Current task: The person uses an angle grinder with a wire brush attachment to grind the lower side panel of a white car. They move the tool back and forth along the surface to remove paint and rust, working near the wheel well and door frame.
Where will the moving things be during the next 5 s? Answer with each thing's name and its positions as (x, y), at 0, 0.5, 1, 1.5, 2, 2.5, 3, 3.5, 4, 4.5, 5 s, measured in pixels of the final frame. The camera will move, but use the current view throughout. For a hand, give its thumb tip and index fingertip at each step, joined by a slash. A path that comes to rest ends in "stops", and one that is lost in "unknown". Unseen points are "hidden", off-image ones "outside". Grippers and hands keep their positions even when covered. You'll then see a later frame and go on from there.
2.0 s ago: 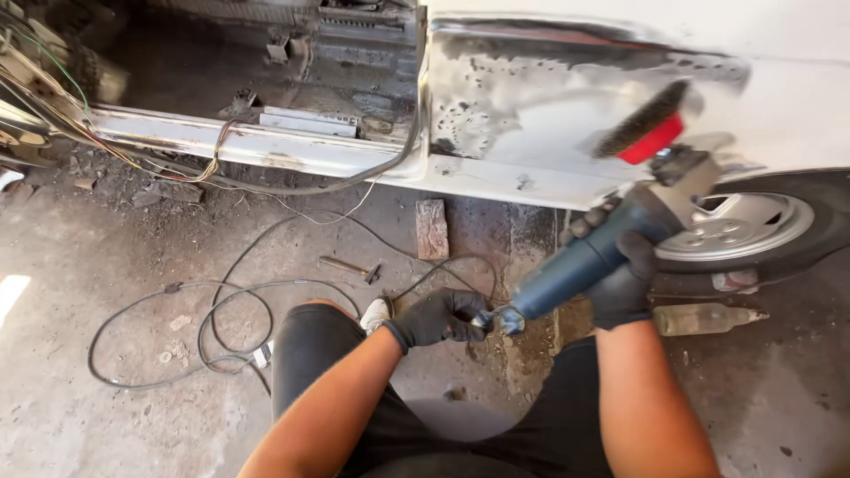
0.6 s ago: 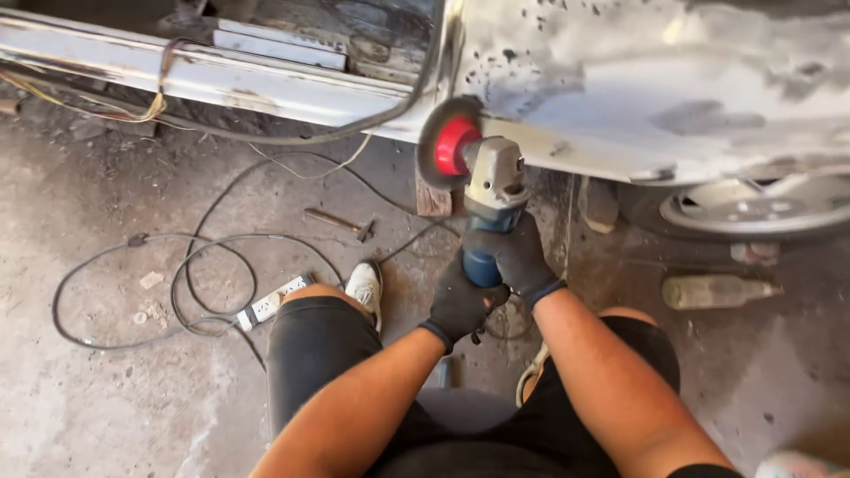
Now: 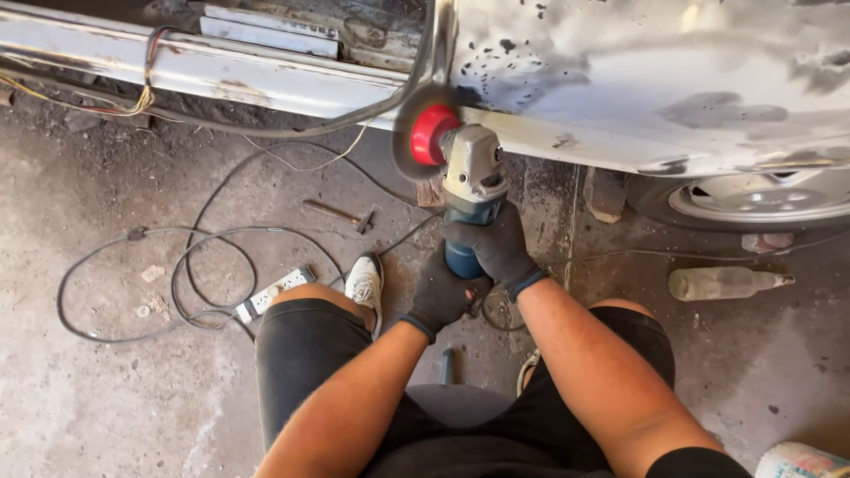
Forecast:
blue angle grinder with red wire cup brush: (471, 186) (465, 185) (456, 170) (456, 175) (453, 174) (458, 178) (460, 172) (458, 177) (451, 181) (467, 164) (436, 184)
left hand: (503, 271)/(468, 241) (494, 272)/(463, 241) (469, 258)/(441, 225) (469, 264)/(440, 225) (460, 264)/(433, 231) (460, 266)/(437, 232) (466, 262)/(440, 227) (466, 271)/(438, 234) (455, 275)/(427, 238) (452, 263)/(436, 231) (454, 279)/(432, 243)
right hand: (447, 231)/(457, 199) (442, 228)/(451, 195) (429, 214)/(439, 185) (427, 217)/(438, 191) (424, 214)/(435, 186) (428, 220)/(437, 188) (436, 211)/(444, 179) (425, 219)/(433, 197) (419, 217)/(427, 200) (449, 204)/(451, 189) (449, 217)/(455, 208)

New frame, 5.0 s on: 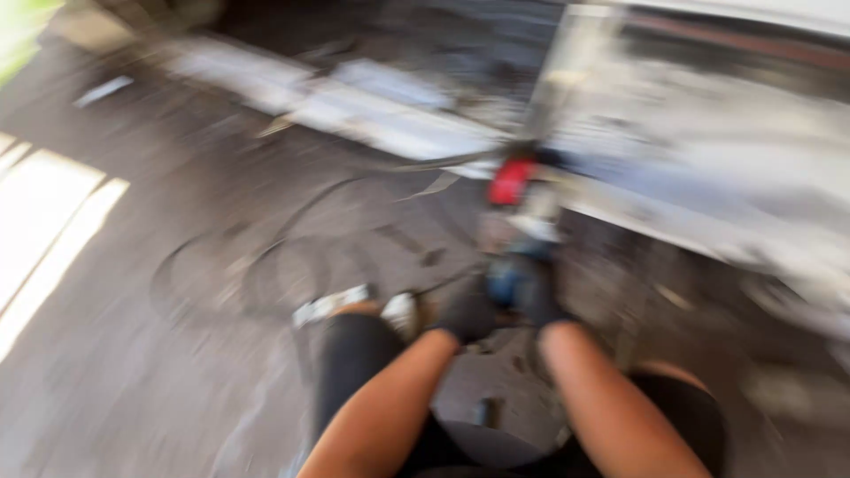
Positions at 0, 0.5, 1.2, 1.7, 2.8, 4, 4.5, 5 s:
blue angle grinder with red wire cup brush: (527, 226) (546, 228) (538, 227) (549, 230) (549, 235) (546, 233) stops
right hand: (531, 259)/(538, 252) (510, 253)/(520, 239) (518, 247)/(523, 242) (505, 256)/(518, 239) (518, 259)/(529, 249) (514, 254)/(522, 241) stops

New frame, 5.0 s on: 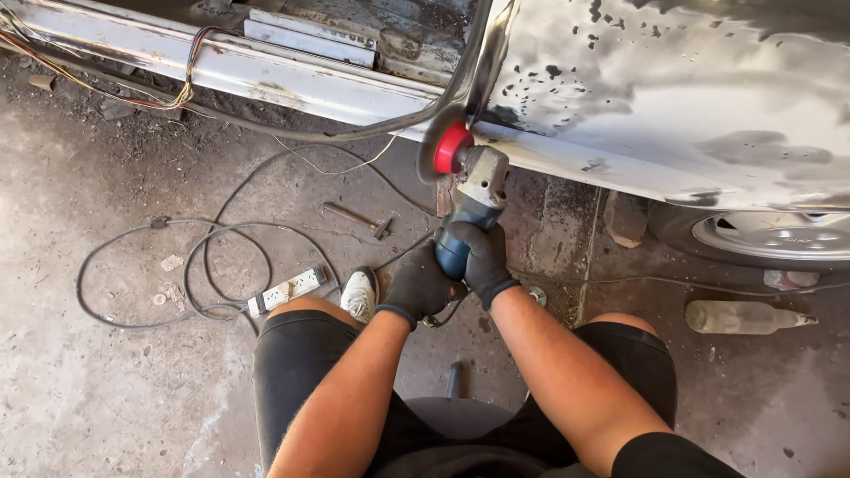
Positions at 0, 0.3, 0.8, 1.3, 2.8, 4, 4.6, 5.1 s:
blue angle grinder with red wire cup brush: (474, 198) (476, 205) (476, 206) (479, 205) (506, 222) (491, 202) (497, 207) (499, 207)
left hand: (469, 286)/(446, 256) (465, 291)/(441, 260) (462, 292)/(443, 265) (463, 290)/(445, 262) (525, 307)/(496, 282) (511, 282)/(482, 258) (513, 288)/(481, 261) (517, 289)/(488, 267)
right hand: (446, 229)/(455, 212) (445, 236)/(456, 212) (453, 236)/(462, 221) (445, 233)/(459, 213) (475, 256)/(485, 231) (466, 242)/(478, 207) stops

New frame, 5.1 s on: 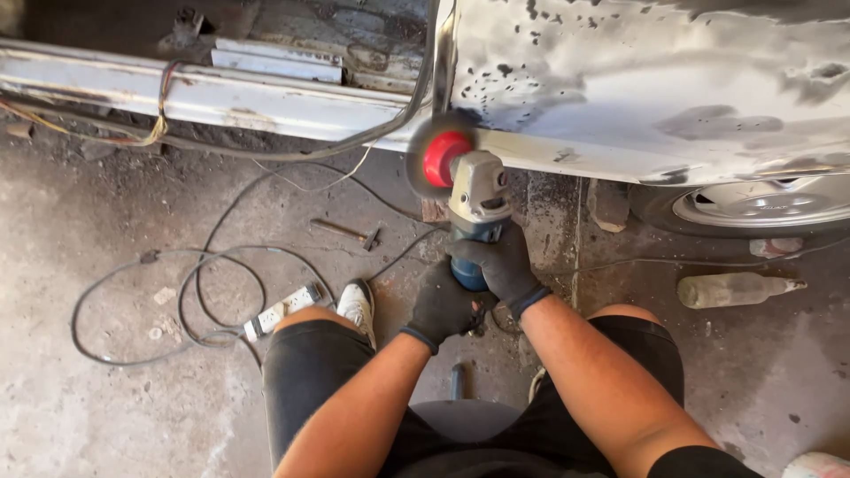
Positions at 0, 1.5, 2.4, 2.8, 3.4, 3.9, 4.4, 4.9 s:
blue angle grinder with red wire cup brush: (475, 206) (471, 201) (475, 198) (476, 201) (485, 204) (488, 206) stops
left hand: (501, 285)/(471, 266) (504, 276)/(470, 255) (502, 282)/(473, 257) (503, 280)/(475, 269) (511, 274)/(485, 270) (508, 277)/(486, 270) (521, 277)/(493, 268) (515, 287)/(490, 273)
right hand: (449, 241)/(460, 207) (451, 245)/(463, 206) (451, 243)/(463, 207) (457, 243)/(469, 203) (459, 244)/(474, 205) (464, 242)/(483, 201) (466, 245)/(485, 208) (465, 244)/(483, 215)

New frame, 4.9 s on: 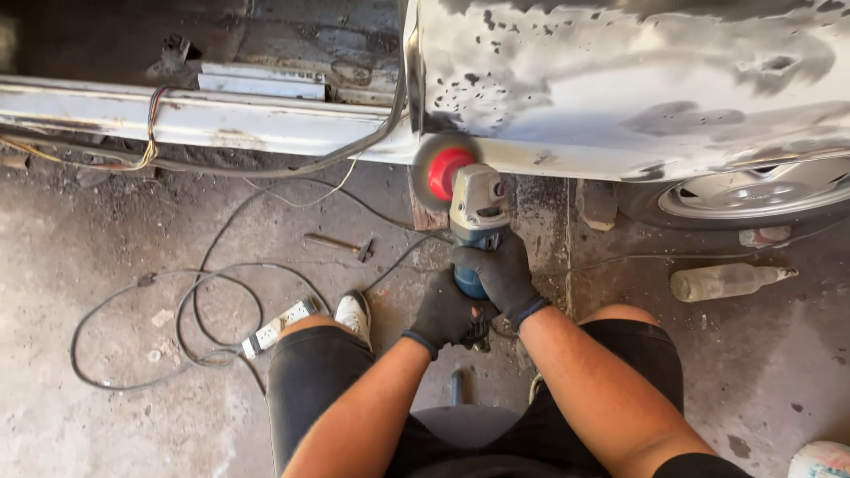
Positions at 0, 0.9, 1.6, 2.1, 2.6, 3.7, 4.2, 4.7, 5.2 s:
blue angle grinder with red wire cup brush: (475, 216) (478, 217) (464, 212) (459, 203) (457, 205) (452, 208) (457, 205) (453, 199) (463, 202)
left hand: (502, 291)/(478, 279) (504, 292)/(481, 279) (494, 267)/(466, 271) (483, 257)/(461, 267) (490, 273)/(464, 261) (470, 289)/(434, 263) (481, 301)/(445, 274) (484, 290)/(445, 271) (486, 288)/(449, 272)
right hand: (451, 251)/(468, 222) (452, 253)/(469, 220) (437, 251)/(456, 213) (434, 243)/(446, 208) (430, 242)/(444, 202) (432, 251)/(437, 211) (428, 237)/(433, 226) (425, 229)/(425, 222) (448, 223)/(437, 219)

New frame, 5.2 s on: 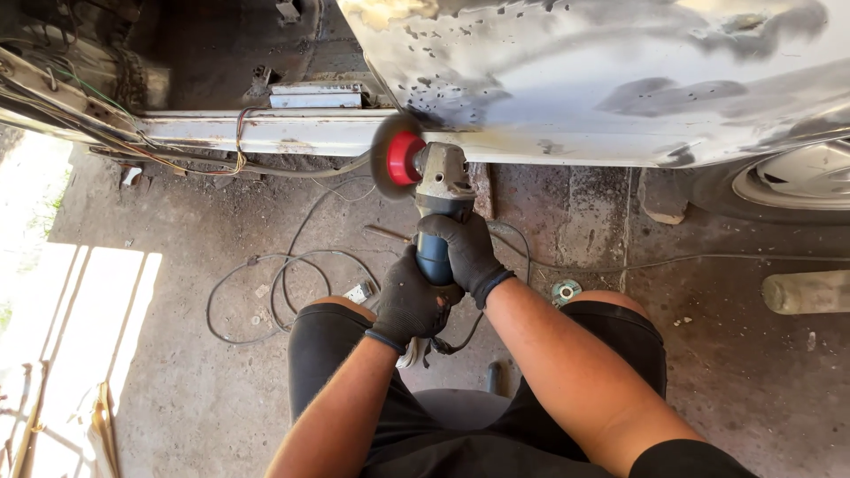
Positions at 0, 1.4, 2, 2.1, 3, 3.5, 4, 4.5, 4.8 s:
blue angle grinder with red wire cup brush: (441, 197) (437, 192) (436, 189) (435, 188) (440, 192) (446, 193) (445, 198) (452, 199) (458, 200)
left hand: (457, 277)/(430, 261) (456, 279)/(427, 257) (455, 274)/(427, 253) (456, 271)/(427, 252) (460, 276)/(429, 254) (464, 278)/(430, 254) (461, 284)/(435, 256) (466, 288)/(437, 262) (469, 294)/(438, 263)
right hand: (422, 216)/(426, 213) (414, 228)/(425, 210) (410, 230)/(424, 208) (416, 219)/(426, 204) (415, 231)/(428, 211) (418, 229)/(433, 208) (420, 231)/(434, 212) (426, 231)/(441, 207) (430, 235)/(449, 211)

